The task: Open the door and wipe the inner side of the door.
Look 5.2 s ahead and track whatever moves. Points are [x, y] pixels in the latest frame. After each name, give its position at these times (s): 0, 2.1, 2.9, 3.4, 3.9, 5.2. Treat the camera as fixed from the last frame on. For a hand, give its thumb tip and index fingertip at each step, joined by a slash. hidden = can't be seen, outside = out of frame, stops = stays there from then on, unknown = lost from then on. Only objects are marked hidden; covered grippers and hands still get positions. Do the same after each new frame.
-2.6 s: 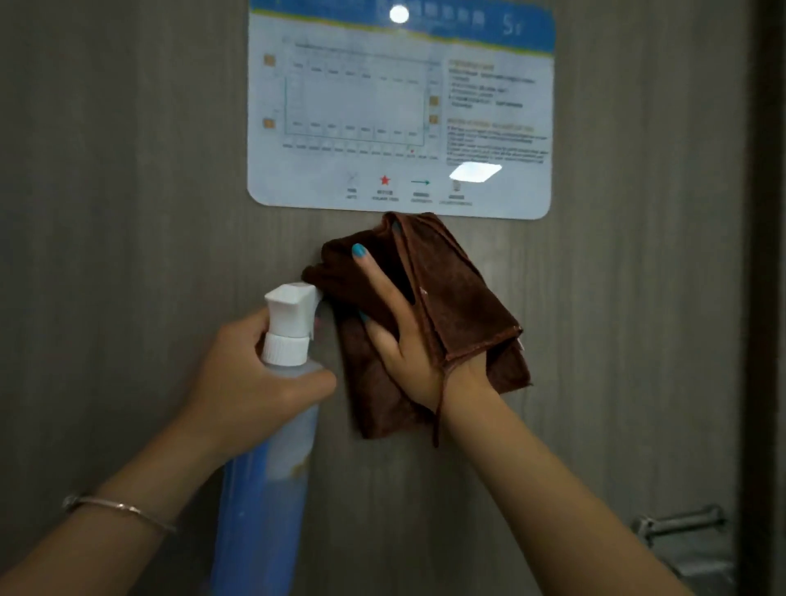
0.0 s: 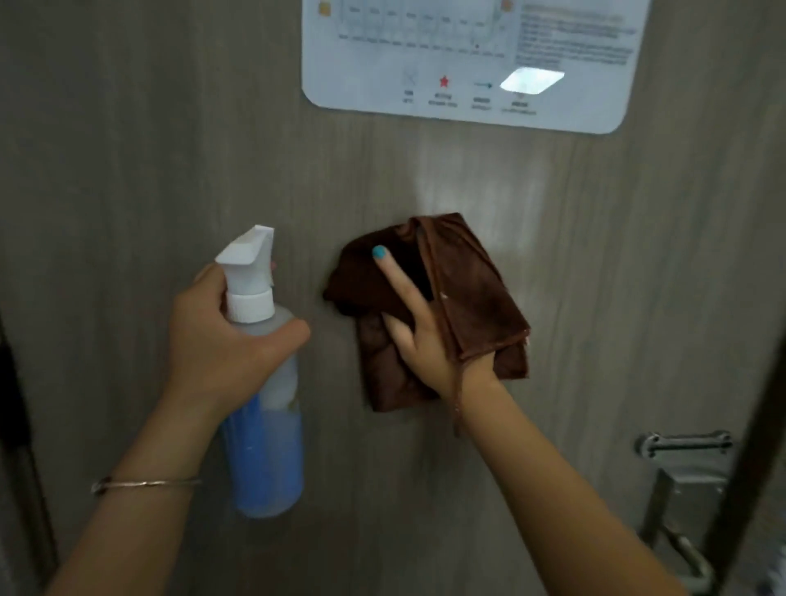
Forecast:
spray bottle of blue cleaner: [262, 387] [340, 539] [322, 579] outside outside outside
brown cloth: [430, 307] [444, 470] [539, 482] [222, 508] [216, 510] outside
left hand: [301, 318]/[279, 276] [374, 489]/[342, 436] [357, 538]/[326, 473] outside outside/[32, 526] outside
right hand: [387, 306]/[385, 244] [410, 468]/[408, 423] [505, 466]/[538, 428] [173, 505]/[175, 448] [158, 539]/[176, 492] [525, 587]/[556, 560]

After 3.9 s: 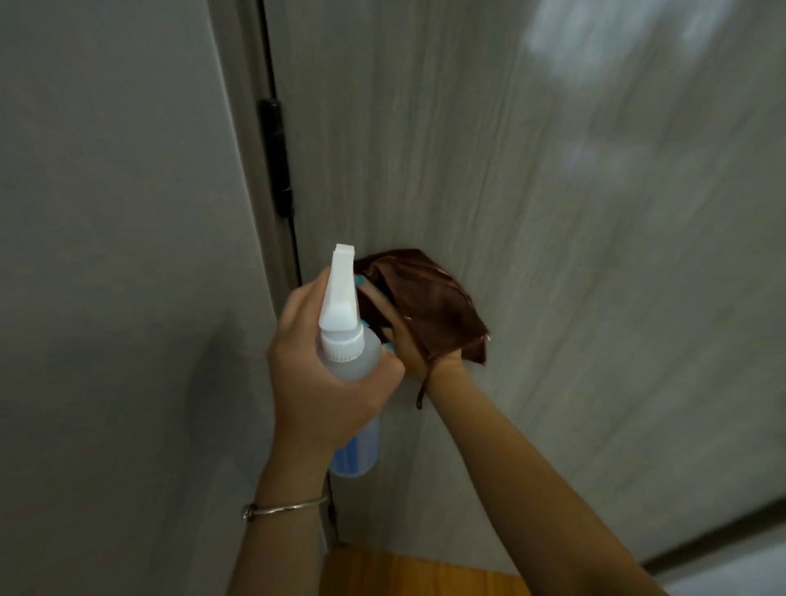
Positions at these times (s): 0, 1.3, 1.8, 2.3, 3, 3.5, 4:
spray bottle of blue cleaner: [351, 372] [476, 482] [381, 508] [356, 535] [530, 534] [571, 532] [480, 526]
brown cloth: [420, 307] [728, 437] [465, 400] [388, 410] [647, 460] [765, 489] [641, 488]
left hand: [391, 344]/[352, 276] [510, 475]/[508, 441] [402, 493]/[399, 458] [374, 518]/[367, 479] [559, 522]/[567, 494] [593, 524]/[594, 492] [497, 512]/[493, 479]
right hand: [379, 321]/[380, 289] [709, 416]/[761, 401] [439, 390]/[453, 369] [354, 430]/[350, 401] [620, 445]/[640, 428] [729, 469]/[765, 451] [627, 472]/[660, 460]

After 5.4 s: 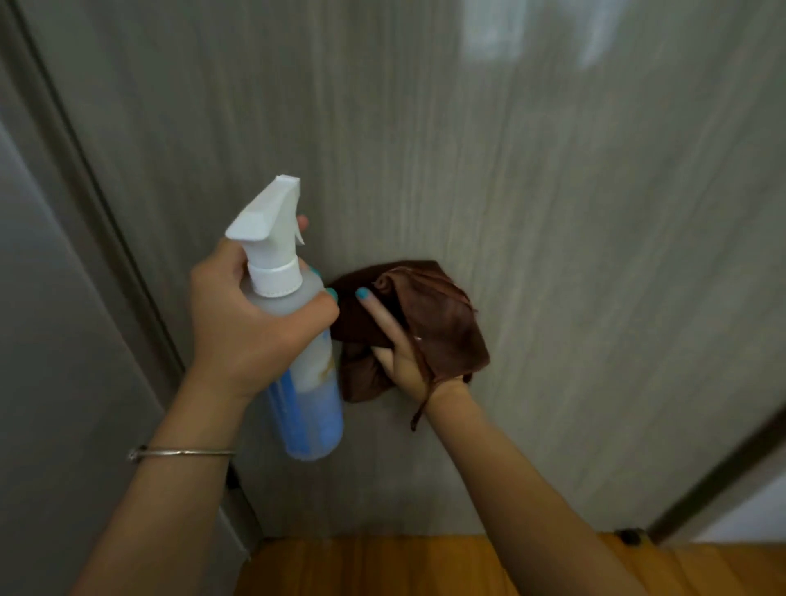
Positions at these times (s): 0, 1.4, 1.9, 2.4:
spray bottle of blue cleaner: [295, 344] [343, 440] [302, 460] [254, 483]
brown cloth: [409, 326] [480, 423] [428, 424] [378, 425]
left hand: [328, 286]/[309, 238] [365, 409]/[354, 370] unknown
right hand: [373, 330]/[360, 279] [459, 404]/[485, 384] unknown

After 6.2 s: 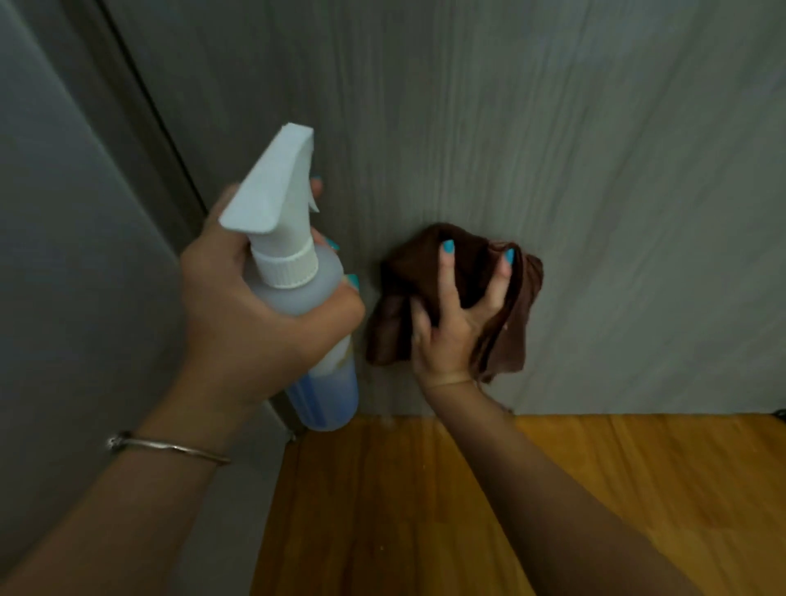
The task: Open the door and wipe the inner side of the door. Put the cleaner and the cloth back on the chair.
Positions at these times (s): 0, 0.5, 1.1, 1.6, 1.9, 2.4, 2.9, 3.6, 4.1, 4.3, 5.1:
spray bottle of blue cleaner: [305, 307] outside hidden hidden hidden hidden hidden hidden hidden hidden hidden
brown cloth: [457, 301] [633, 72] hidden hidden hidden hidden hidden hidden hidden hidden hidden
left hand: [345, 263]/[316, 213] outside unknown
right hand: [431, 281]/[455, 245] outside unknown

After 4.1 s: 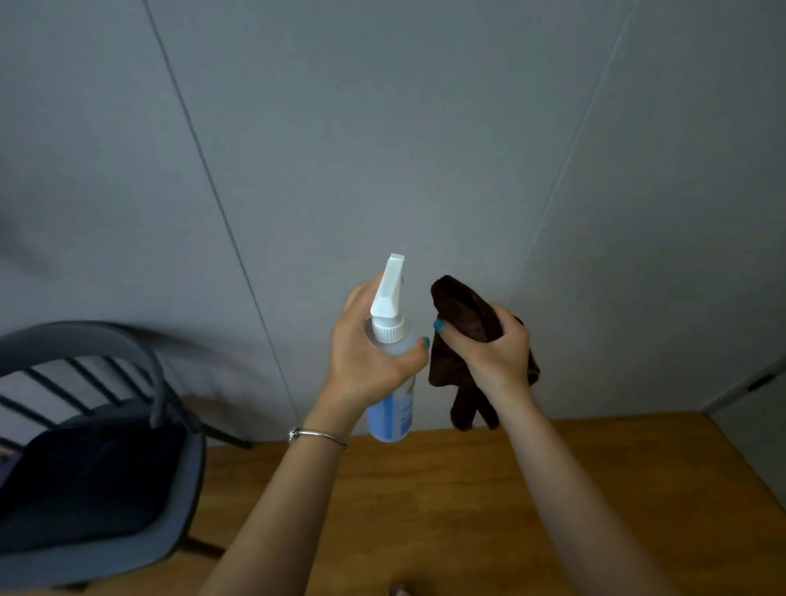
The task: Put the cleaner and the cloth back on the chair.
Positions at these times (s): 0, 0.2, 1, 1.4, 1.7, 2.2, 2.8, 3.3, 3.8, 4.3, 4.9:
spray bottle of blue cleaner: [391, 359] [325, 344] outside outside outside outside [10, 429] [8, 427] [2, 429] stops
brown cloth: [476, 347] [414, 326] [156, 372] [70, 400] outside outside [52, 474] [53, 465] [29, 471] [3, 468] [31, 476]
left hand: [425, 339]/[403, 281] [357, 322]/[330, 270] [13, 355]/outside outside outside outside [16, 425]/[2, 405] [17, 421]/outside outside outside outside
right hand: [440, 324]/[457, 316] [379, 312]/[394, 303] [129, 352]/[144, 344] [36, 387]/[55, 375] outside outside [34, 467]/[48, 462] [37, 457]/[49, 451] [6, 463]/[29, 464] [0, 479]/[17, 451] [87, 458]/[99, 450]

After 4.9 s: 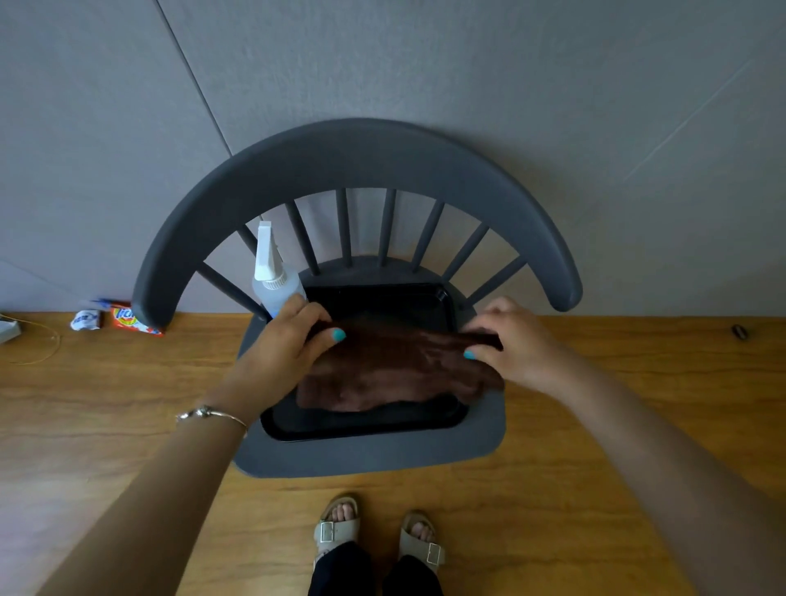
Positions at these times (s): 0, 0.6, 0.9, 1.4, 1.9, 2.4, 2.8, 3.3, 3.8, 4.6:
brown cloth: [395, 366] [410, 384] [424, 373] [435, 384] [437, 378] [436, 387] [418, 391] [395, 387] [404, 355] [400, 315]
left hand: [338, 332]/[330, 325] [294, 378]/[304, 367] [301, 389]/[296, 392] [413, 410]/[408, 366] [473, 422]/[439, 356] [408, 387]/[433, 351] [390, 384]/[417, 352] [325, 383]/[349, 363] [331, 339]/[344, 326] [321, 345]/[331, 331]
right hand: [463, 346]/[460, 334] [511, 358]/[511, 365] [536, 346]/[536, 342] [449, 413]/[462, 365] [445, 430]/[479, 326] [475, 418]/[470, 352] [463, 400]/[447, 367] [484, 381]/[489, 376] [482, 333]/[466, 324] [483, 340]/[472, 329]

